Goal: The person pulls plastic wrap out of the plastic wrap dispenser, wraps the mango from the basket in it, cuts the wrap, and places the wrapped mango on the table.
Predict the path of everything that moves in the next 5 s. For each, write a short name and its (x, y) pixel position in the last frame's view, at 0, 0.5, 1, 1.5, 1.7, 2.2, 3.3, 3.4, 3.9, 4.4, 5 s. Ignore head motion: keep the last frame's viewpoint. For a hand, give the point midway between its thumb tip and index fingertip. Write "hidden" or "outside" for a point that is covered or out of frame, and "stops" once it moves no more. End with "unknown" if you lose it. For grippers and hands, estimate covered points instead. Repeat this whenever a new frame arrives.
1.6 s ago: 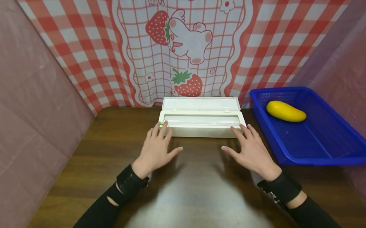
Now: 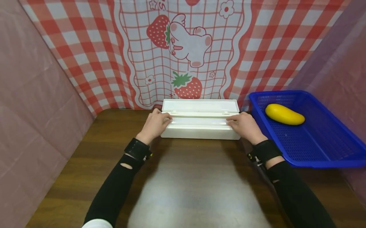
clear plastic wrap sheet: (200, 122) (200, 120) (200, 118) (201, 114) (201, 113) (202, 112) (202, 113) (202, 113) (203, 115) (201, 119) (203, 128)
left hand: (176, 120) (174, 117) (172, 112) (170, 106) (169, 105) (167, 104) (162, 105) (162, 106) (160, 108) (159, 112) (162, 118)
right hand: (229, 121) (232, 118) (236, 112) (240, 105) (241, 104) (244, 104) (253, 106) (253, 107) (258, 110) (260, 112) (257, 116)

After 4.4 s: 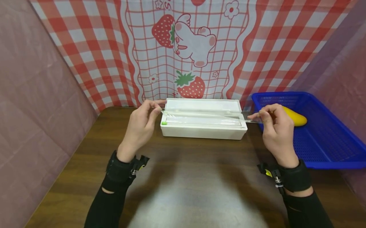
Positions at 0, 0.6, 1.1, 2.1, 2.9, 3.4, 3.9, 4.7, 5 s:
yellow mango: (293, 116) (293, 116) (293, 116) (293, 116) (293, 116) (293, 116) (280, 115) (282, 123) (284, 116)
clear plastic wrap sheet: (205, 118) (206, 127) (204, 140) (203, 157) stops
left hand: (164, 110) (166, 116) (170, 136) (169, 177) (172, 174) stops
right hand: (264, 112) (260, 116) (246, 136) (239, 184) (251, 167) (278, 115) (285, 110) (283, 121) (286, 114)

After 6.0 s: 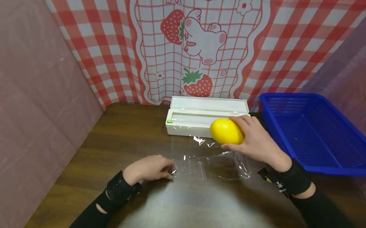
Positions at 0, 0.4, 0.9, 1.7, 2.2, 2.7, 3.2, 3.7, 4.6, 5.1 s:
yellow mango: (229, 132) (207, 150) (202, 154) (202, 156) (202, 157) (202, 156) (203, 156) (207, 157) stops
clear plastic wrap sheet: (209, 158) (200, 164) (201, 167) (206, 143) (210, 141) (210, 141) (209, 141) (211, 145) (217, 152) (217, 152)
left hand: (176, 174) (179, 173) (176, 177) (181, 159) (195, 145) (197, 143) (201, 146) (203, 146) stops
right hand: (229, 132) (206, 151) (201, 154) (204, 155) (203, 158) (204, 157) (205, 159) (219, 157) (246, 179) (249, 181)

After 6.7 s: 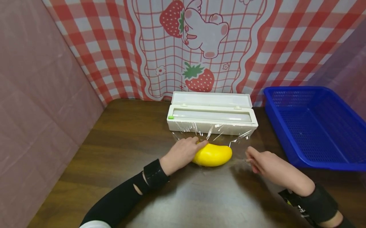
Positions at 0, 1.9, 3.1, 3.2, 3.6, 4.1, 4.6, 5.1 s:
yellow mango: (211, 155) (209, 155) (208, 153) (208, 152) (208, 151) (208, 148) (207, 146) (207, 144)
clear plastic wrap sheet: (216, 144) (211, 140) (210, 139) (211, 138) (211, 137) stops
left hand: (205, 144) (204, 140) (200, 137) (200, 137) (205, 150) (204, 145) (202, 141) (202, 136)
right hand: (251, 159) (224, 145) (223, 153) (223, 153) (222, 151) (222, 148) (220, 146) (219, 143)

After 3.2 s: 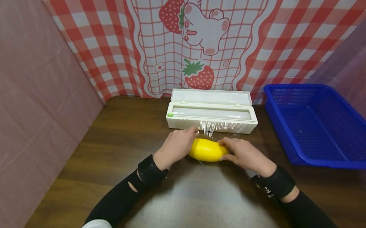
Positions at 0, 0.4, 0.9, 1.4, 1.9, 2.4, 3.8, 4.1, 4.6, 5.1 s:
yellow mango: (208, 150) (208, 149) (208, 146) (206, 144) (206, 142) (207, 139) stops
left hand: (200, 135) (205, 148) (203, 143) (202, 139) (202, 134) (202, 135) (208, 135) (208, 142) (206, 140) (205, 140)
right hand: (223, 151) (222, 149) (222, 146) (220, 144) (219, 141) (221, 138) (223, 132) (224, 133) (229, 132) (217, 141)

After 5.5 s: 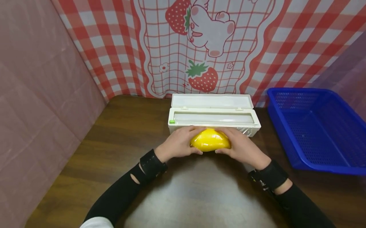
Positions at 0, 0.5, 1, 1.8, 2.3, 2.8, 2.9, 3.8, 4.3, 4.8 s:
left hand: (208, 140) (204, 137) (203, 134) (201, 134) (201, 132) (200, 134) (200, 134) (199, 132) (202, 136) (202, 131)
right hand: (218, 140) (217, 136) (220, 134) (220, 134) (220, 133) (219, 138) (219, 139) (219, 138) (220, 137) (220, 133)

